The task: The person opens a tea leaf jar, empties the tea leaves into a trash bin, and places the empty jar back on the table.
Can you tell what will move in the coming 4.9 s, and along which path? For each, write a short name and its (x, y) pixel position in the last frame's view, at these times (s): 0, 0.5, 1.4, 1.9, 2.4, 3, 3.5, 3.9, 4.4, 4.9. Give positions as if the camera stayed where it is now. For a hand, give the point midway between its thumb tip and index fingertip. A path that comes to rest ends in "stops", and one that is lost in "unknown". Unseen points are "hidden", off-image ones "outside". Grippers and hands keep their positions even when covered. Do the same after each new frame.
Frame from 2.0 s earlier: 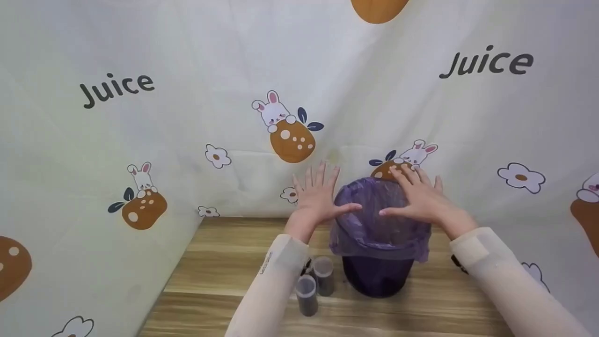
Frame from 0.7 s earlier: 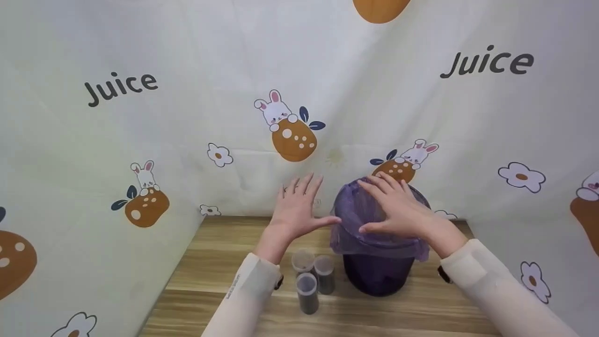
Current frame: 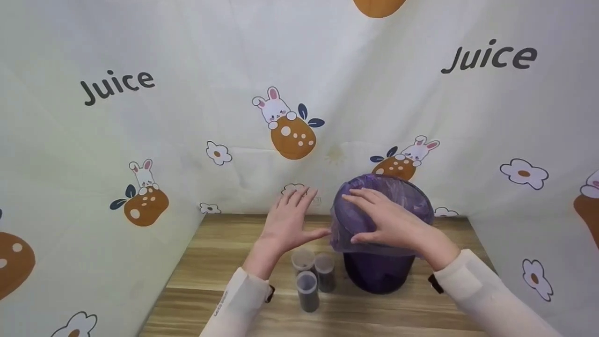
left hand: (318, 213) (315, 227) (309, 252) (311, 264) (312, 276) (310, 284) (308, 288) stops
right hand: (344, 221) (337, 230) (328, 243) (325, 249) (322, 259) (322, 268) (324, 277) (331, 283) (339, 292) (347, 300)

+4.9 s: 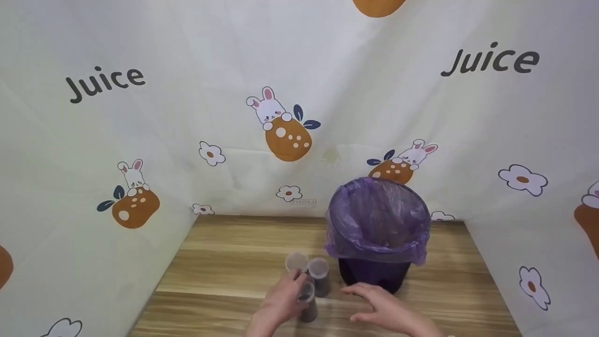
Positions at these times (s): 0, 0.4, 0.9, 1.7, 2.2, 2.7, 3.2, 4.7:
clear plastic tea leaf jar: (307, 303) (315, 304) (327, 299) (331, 296) (330, 297) (326, 306) (329, 306) (331, 303)
translucent round jar lid: (305, 291) (312, 290) (322, 287) (315, 283) (314, 284) (320, 286) (325, 288) (330, 284)
left hand: (305, 296) (313, 295) (323, 292) (318, 286) (315, 286) (320, 287) (325, 288) (329, 309)
right hand: (341, 308) (345, 311) (346, 308) (346, 306) (344, 304) (337, 303) (326, 297) (329, 294)

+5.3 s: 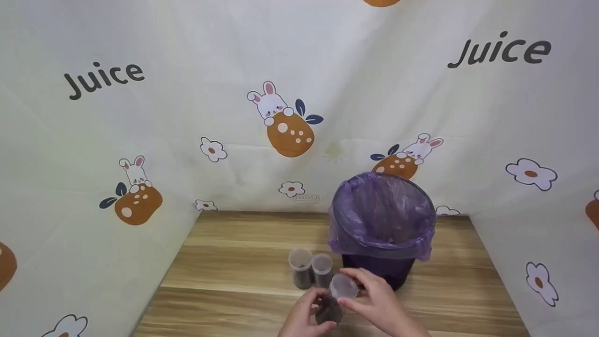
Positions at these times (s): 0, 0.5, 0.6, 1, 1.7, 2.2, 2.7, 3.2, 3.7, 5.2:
translucent round jar lid: (343, 286) (351, 288) (353, 287) (355, 288) (355, 288) (355, 288) (353, 289) stops
left hand: (330, 310) (323, 305) (322, 302) (318, 300) (315, 300) (314, 299) (311, 300) stops
right hand: (335, 287) (343, 288) (345, 287) (347, 289) stops

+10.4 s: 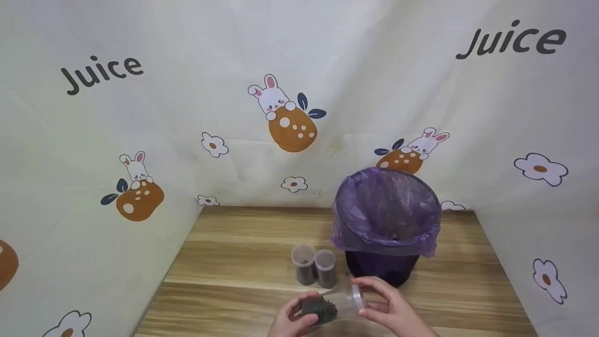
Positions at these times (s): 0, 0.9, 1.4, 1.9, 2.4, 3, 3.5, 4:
clear plastic tea leaf jar: (328, 305) (319, 301) (315, 298) (314, 297) (311, 297) (310, 297) (308, 295) (303, 289)
translucent round jar lid: (358, 297) (402, 288) (422, 290) (440, 289) (451, 292) (453, 296) (460, 299) (460, 299)
left hand: (313, 305) (303, 301) (299, 299) (295, 298) (295, 298) (292, 298) (289, 299) (284, 292)
right hand: (353, 297) (396, 287) (416, 292) (434, 288) (445, 294) (449, 294) (451, 286) (452, 255)

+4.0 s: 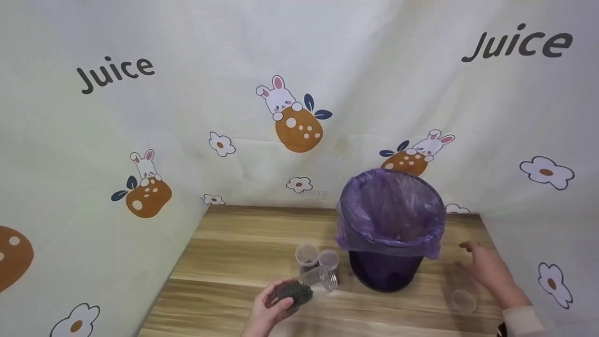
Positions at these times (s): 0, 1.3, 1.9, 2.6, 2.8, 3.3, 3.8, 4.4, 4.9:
clear plastic tea leaf jar: (307, 287) (308, 275) (313, 265) (325, 224) (329, 217) (338, 198) (343, 184) (348, 181) (350, 181)
left hand: (288, 290) (289, 277) (294, 265) (306, 227) (310, 219) (320, 199) (324, 184) (330, 179) (332, 179)
right hand: (456, 257) (429, 210) stops

